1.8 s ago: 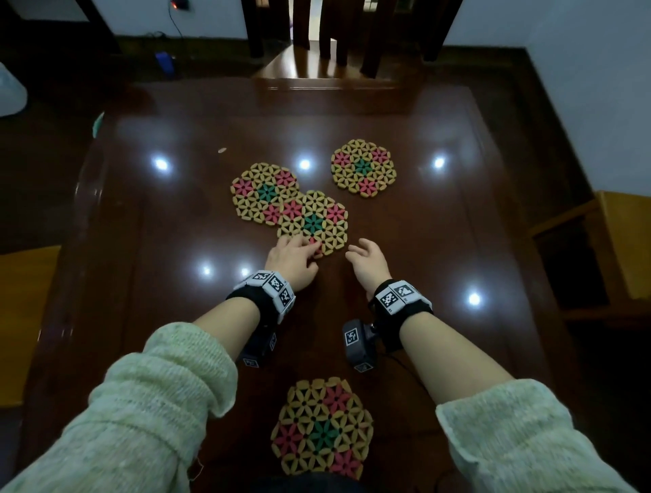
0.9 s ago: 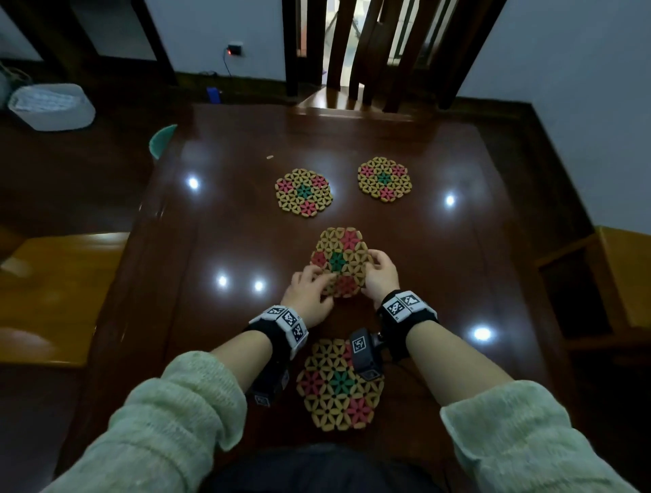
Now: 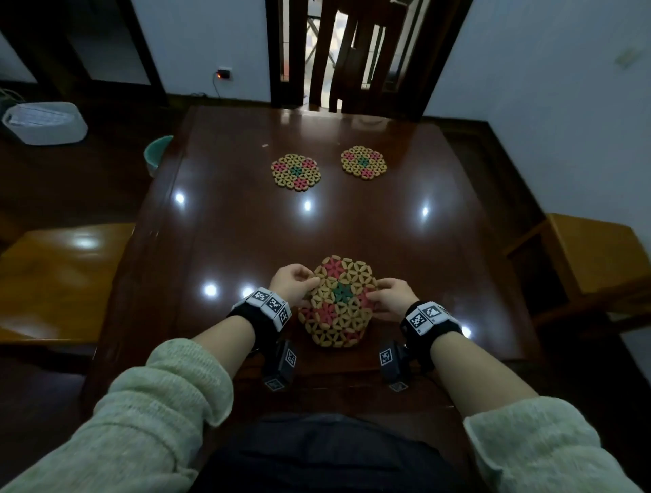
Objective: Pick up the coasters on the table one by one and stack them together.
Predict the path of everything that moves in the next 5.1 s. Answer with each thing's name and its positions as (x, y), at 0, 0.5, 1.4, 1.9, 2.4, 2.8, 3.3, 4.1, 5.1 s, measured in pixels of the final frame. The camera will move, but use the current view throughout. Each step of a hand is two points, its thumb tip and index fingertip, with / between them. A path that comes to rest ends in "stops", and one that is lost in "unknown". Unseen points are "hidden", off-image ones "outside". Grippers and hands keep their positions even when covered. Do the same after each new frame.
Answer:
bamboo coaster with pink and green flowers: (342, 293) (337, 304) (337, 308) (336, 310) (336, 309) (336, 310) stops
left hand: (319, 279)/(316, 278) (311, 294)/(308, 295) (309, 300)/(303, 301) (308, 301)/(303, 306) (307, 302)/(303, 305) (308, 302)/(303, 304) (308, 302)/(301, 305) (295, 293)/(292, 296) (302, 195)/(296, 181)
right hand: (365, 296)/(365, 286) (363, 302)/(367, 294) (362, 310)/(367, 298) (367, 309)/(368, 300) (366, 305)/(361, 303) (366, 305)/(361, 303) (364, 310)/(359, 304) (368, 298)/(373, 289) (347, 204)/(340, 203)

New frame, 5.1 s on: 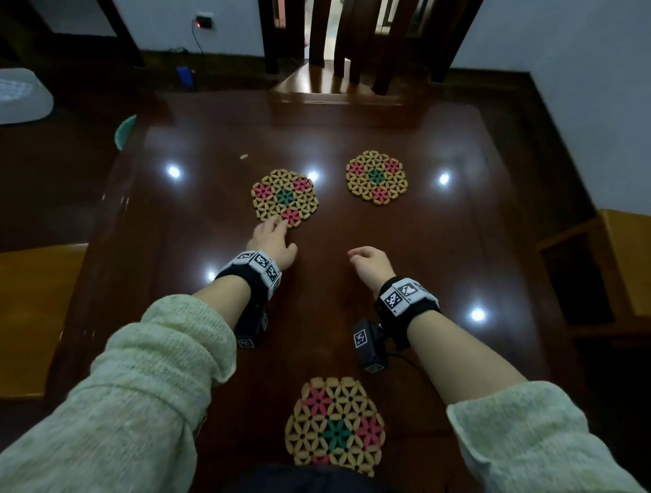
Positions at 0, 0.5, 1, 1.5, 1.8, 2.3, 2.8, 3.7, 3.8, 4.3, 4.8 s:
bamboo coaster with pink and green flowers: (285, 197) (301, 215) (306, 231) (315, 261) (319, 310) (330, 415) (333, 442) (336, 445) (338, 445) (337, 440) (335, 436)
left hand: (292, 243)/(283, 218) (305, 238)/(308, 225) (288, 235)/(272, 213) (286, 250)/(281, 255) (286, 296)/(282, 295) (292, 397)/(286, 395) (296, 425)/(291, 423) (300, 429)/(292, 423) (302, 429)/(294, 423) (295, 427)/(290, 427) (294, 424)/(290, 428)
right hand: (353, 257)/(343, 254) (327, 236)/(330, 227) (329, 247)/(328, 244) (341, 272)/(337, 246) (346, 308)/(351, 282) (354, 391)/(358, 380) (367, 420)/(368, 408) (375, 424)/(379, 415) (376, 424)/(380, 414) (373, 429)/(380, 415) (372, 428)/(378, 417)

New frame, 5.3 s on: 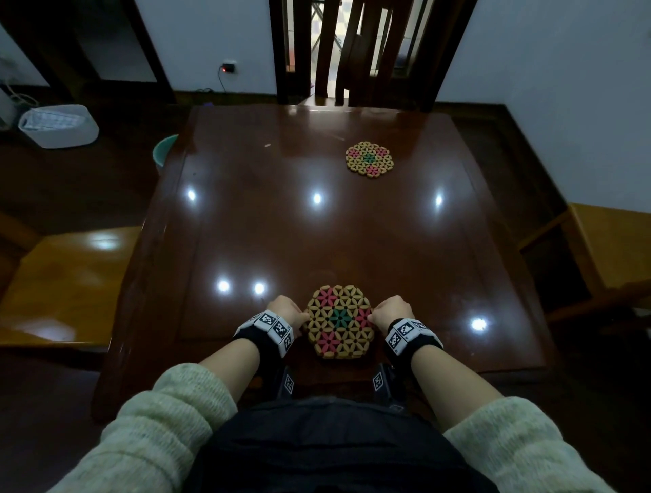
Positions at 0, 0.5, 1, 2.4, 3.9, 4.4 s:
bamboo coaster with pink and green flowers: (369, 159) (369, 159) (369, 159) (358, 215) (346, 256) (342, 305)
left hand: (309, 315)/(303, 318) (309, 301)/(302, 298) (337, 232)/(337, 234) (354, 201)/(330, 194) (313, 255)/(311, 250) (311, 304)/(307, 299)
right hand: (372, 315)/(376, 317) (372, 314)/(376, 311) (382, 250)/(385, 245) (374, 223)/(358, 225) (374, 254)/(375, 252) (368, 295)/(372, 295)

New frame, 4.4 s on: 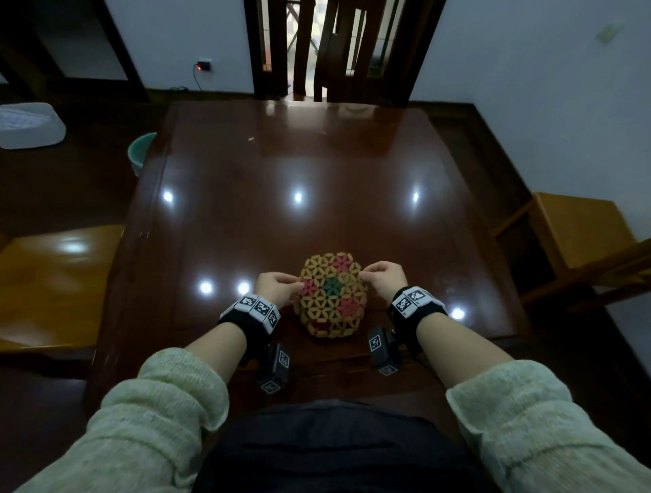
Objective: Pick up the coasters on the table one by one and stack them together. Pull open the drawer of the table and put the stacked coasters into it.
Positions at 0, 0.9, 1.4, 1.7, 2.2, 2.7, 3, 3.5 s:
bamboo coaster with pink and green flowers: (333, 287) (332, 298) stops
left hand: (303, 286)/(299, 283) (303, 296)/(298, 293) (301, 295)/(298, 296) (299, 292)/(292, 293) (299, 294)/(297, 297) (299, 292)/(297, 298) (284, 300)/(287, 309) (291, 363)/(297, 380)
right hand: (357, 275)/(361, 275) (362, 289)/(362, 288) (362, 291)/(360, 291) (364, 289)/(366, 287) (362, 291)/(363, 295) (364, 290)/(363, 294) (378, 291)/(374, 308) (366, 360)/(362, 378)

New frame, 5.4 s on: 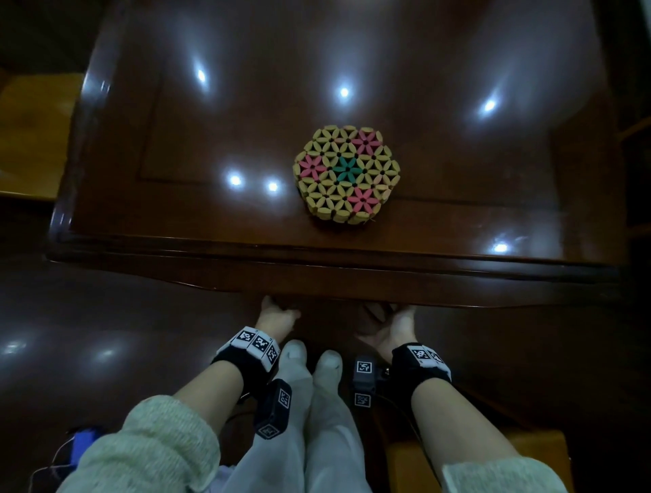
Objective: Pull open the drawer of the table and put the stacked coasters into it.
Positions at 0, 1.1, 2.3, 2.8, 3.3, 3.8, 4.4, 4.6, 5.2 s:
bamboo coaster with pink and green flowers: (347, 170) (347, 170) (347, 170) (347, 170) (347, 170) (344, 177) (347, 217) (347, 227) (341, 246)
small wooden drawer: hidden (338, 315) (337, 336) (333, 341) stops
left hand: (299, 312)/(286, 300) (283, 315)/(271, 312) (284, 357)/(265, 340) (275, 301)/(270, 309) (284, 163)/(266, 171) (332, 170)/(303, 172) (336, 211)/(305, 210) (337, 221)/(301, 218) (313, 236)/(291, 252)
right hand: (409, 290)/(378, 295) (398, 330)/(406, 318) (398, 368)/(404, 360) (407, 309)/(410, 311) (393, 161)/(411, 186) (354, 168)/(395, 178) (360, 213)/(399, 214) (361, 224)/(396, 224) (347, 243)/(379, 259)

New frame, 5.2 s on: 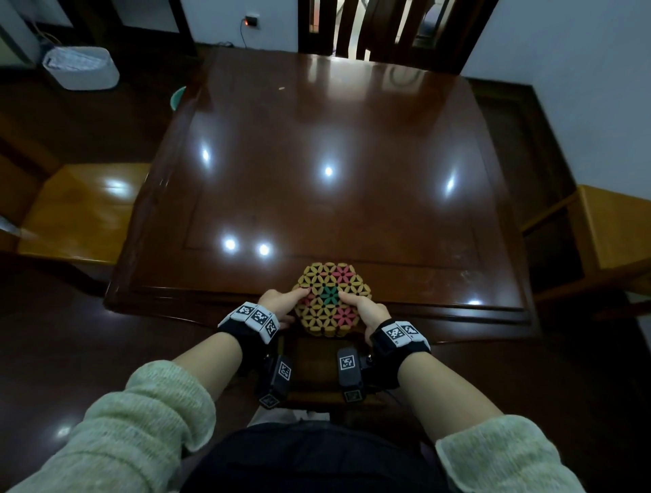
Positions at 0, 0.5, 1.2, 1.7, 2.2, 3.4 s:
bamboo coaster with pink and green flowers: (330, 296) (329, 328) (313, 365) (326, 354) (327, 358) (319, 361)
bamboo coaster with pink and green flowers: hidden hidden (311, 407) (322, 392) hidden hidden
left hand: (311, 288)/(293, 301) (306, 329)/(301, 335) (291, 368)/(284, 380) (306, 356)/(302, 365) (312, 346)/(293, 357) (280, 352)/(279, 351)
right hand: (334, 293)/(357, 306) (335, 328)/(334, 340) (333, 365)/(333, 376) (347, 360)/(346, 367) (346, 360)/(345, 362) (346, 358)/(351, 361)

